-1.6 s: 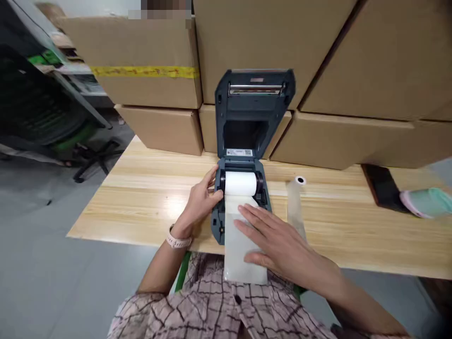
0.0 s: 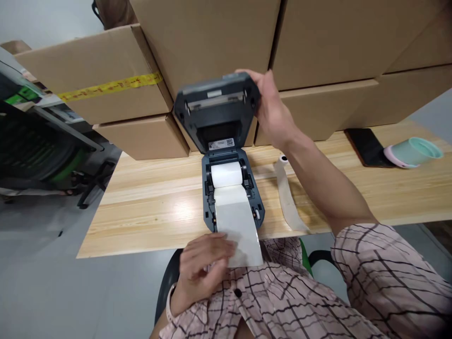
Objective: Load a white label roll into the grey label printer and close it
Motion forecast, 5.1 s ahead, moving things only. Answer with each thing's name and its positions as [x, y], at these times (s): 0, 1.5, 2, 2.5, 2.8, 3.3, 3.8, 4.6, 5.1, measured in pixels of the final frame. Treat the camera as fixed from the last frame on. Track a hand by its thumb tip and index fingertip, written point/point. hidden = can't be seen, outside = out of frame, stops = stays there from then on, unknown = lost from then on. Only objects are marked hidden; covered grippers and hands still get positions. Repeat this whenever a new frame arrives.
grey label printer lid: [218, 113] [228, 186] [230, 186] [229, 184] [223, 143] [214, 107] stops
large white label roll: [227, 174] [227, 174] [227, 174] [227, 174] [227, 174] [227, 174] [224, 176] [268, 140] [258, 148]
left hand: [225, 254]/[240, 250] [236, 250]/[229, 271] [215, 227]/[199, 203] [216, 235]/[198, 200] [184, 173]/[186, 157] [213, 181]/[203, 166] [210, 188]/[205, 166] stops
right hand: [288, 72]/[232, 76] [254, 224]/[233, 200] [248, 222]/[242, 193] [269, 227]/[263, 188] [246, 183]/[261, 110] [220, 85]/[228, 40] [223, 187]/[205, 164] [264, 149]/[259, 112] [283, 145]/[277, 126]

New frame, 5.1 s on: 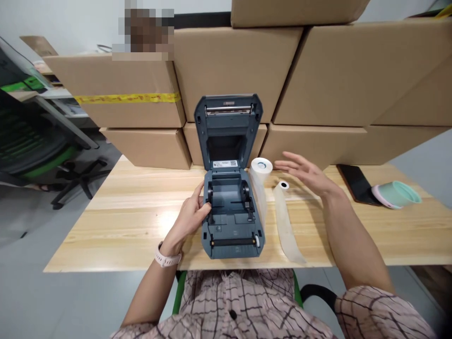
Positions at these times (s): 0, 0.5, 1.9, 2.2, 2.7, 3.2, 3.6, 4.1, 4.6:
grey label printer lid: [227, 130] [227, 130] [227, 130] [227, 130] [227, 130] [230, 176] [231, 206] [232, 212] [231, 218]
small white paper roll: [282, 188] [267, 204] [228, 204] stops
left hand: [209, 205]/[207, 180] [209, 206]/[207, 180] [215, 203]/[207, 181] [216, 203]/[206, 180] [208, 203]/[199, 184] [183, 229]/[178, 205] [221, 227]/[200, 196] [205, 249]/[197, 240] [234, 274]/[221, 291]
right hand: [285, 174]/[280, 155] [266, 218]/[247, 201] [247, 263]/[226, 255] [243, 266]/[226, 255] [278, 221]/[269, 183] unknown

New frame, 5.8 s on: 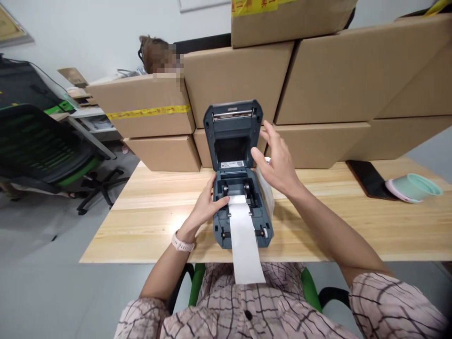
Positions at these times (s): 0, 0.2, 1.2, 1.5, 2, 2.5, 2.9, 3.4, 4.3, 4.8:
large white label roll: [266, 171] [266, 171] [266, 171] [266, 171] [265, 169] [244, 182] [235, 193] stops
small white paper roll: [237, 200] [237, 200] [306, 180] [297, 186] [295, 189] stops
left hand: [229, 194]/[218, 173] [229, 196]/[218, 174] [221, 202]/[218, 177] [223, 201]/[218, 177] [222, 201]/[218, 177] [222, 200]/[216, 177] [221, 202]/[216, 177] [222, 201]/[217, 176] [246, 241]/[252, 223] [230, 251]/[239, 243]
right hand: [254, 152]/[262, 122] [246, 165]/[240, 155] [302, 189]/[296, 178] [293, 192]/[292, 182] [265, 176]/[261, 161] [245, 195]/[236, 173] [228, 205]/[222, 188] [246, 255]/[232, 228] [265, 242]/[248, 227] [281, 101]/[247, 102]

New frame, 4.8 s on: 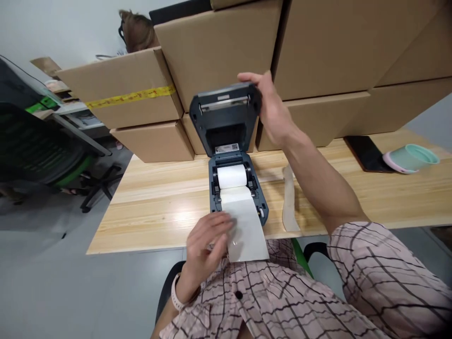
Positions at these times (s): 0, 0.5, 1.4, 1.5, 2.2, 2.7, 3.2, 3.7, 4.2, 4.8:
grey label printer lid: [225, 118] [236, 185] [234, 188] [234, 187] [235, 186] [235, 188] [236, 177] [224, 119] [221, 113] [221, 113]
large white label roll: [232, 176] [232, 176] [232, 176] [232, 176] [232, 176] [232, 176] [232, 176] [232, 176] [229, 176] [278, 144]
left hand: [226, 232]/[234, 224] [217, 202]/[202, 182] [240, 240]/[237, 257] [240, 242]/[239, 257] [219, 223]/[206, 198] [219, 223]/[200, 199] [207, 218]/[202, 189] [221, 183]/[210, 162] [215, 188]/[211, 166] [214, 188]/[214, 165]
right hand: [269, 69]/[234, 76] [268, 219]/[248, 205] [263, 218]/[242, 203] [255, 221]/[237, 200] [265, 217]/[264, 187] [268, 215]/[264, 188] [272, 213]/[267, 174] [232, 96]/[242, 62] [229, 188]/[213, 162] [273, 159]/[266, 111]

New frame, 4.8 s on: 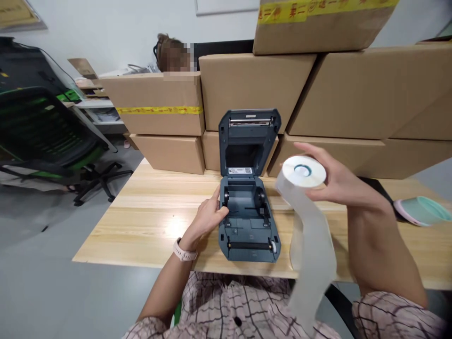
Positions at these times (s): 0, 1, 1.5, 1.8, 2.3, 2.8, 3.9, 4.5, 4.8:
grey label printer lid: [247, 141] [247, 141] [247, 141] [247, 141] [247, 141] [247, 141] [247, 141] [251, 211] [248, 213]
large white label roll: [300, 179] [284, 184] stops
small white paper roll: hidden [303, 203] [241, 206] [242, 208] [244, 207] [241, 207] [245, 209] stops
left hand: [224, 209]/[226, 184] [223, 208]/[225, 184] [224, 209]/[225, 186] [224, 209]/[227, 187] [224, 209]/[226, 183] [232, 206]/[227, 186] [242, 245]/[248, 232] [211, 228]/[208, 203] [242, 229]/[220, 198]
right hand: [293, 192]/[291, 145] [307, 210]/[293, 204] [237, 210]/[233, 203] [247, 227]/[238, 223] [257, 257]/[242, 251] [264, 256]/[247, 255] [323, 146]/[313, 120] [287, 244]/[260, 225] [275, 248]/[255, 234]

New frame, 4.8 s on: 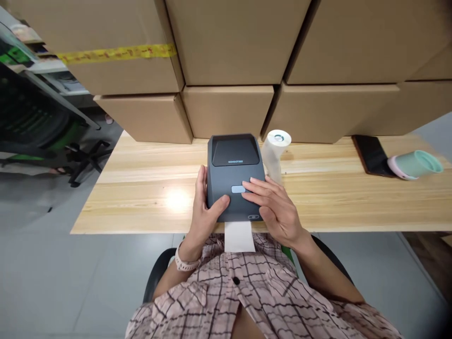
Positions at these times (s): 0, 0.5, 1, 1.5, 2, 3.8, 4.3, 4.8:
grey label printer lid: [237, 177] [236, 176] [236, 176] [236, 176] [243, 131] [234, 91] stops
small white paper roll: [233, 173] [233, 173] [233, 173] [233, 173] [233, 173] [304, 160] [304, 160] hidden
left hand: [228, 192]/[206, 164] [219, 220]/[214, 242] [235, 228]/[220, 249] [197, 208]/[202, 225] [216, 165]/[210, 145] [214, 174]/[212, 147] unknown
right hand: [260, 206]/[241, 195] [255, 209]/[241, 187] [253, 206]/[238, 190] [242, 209]/[236, 191] [264, 175]/[296, 105] [298, 164]/[293, 151] [275, 151]/[268, 133] unknown

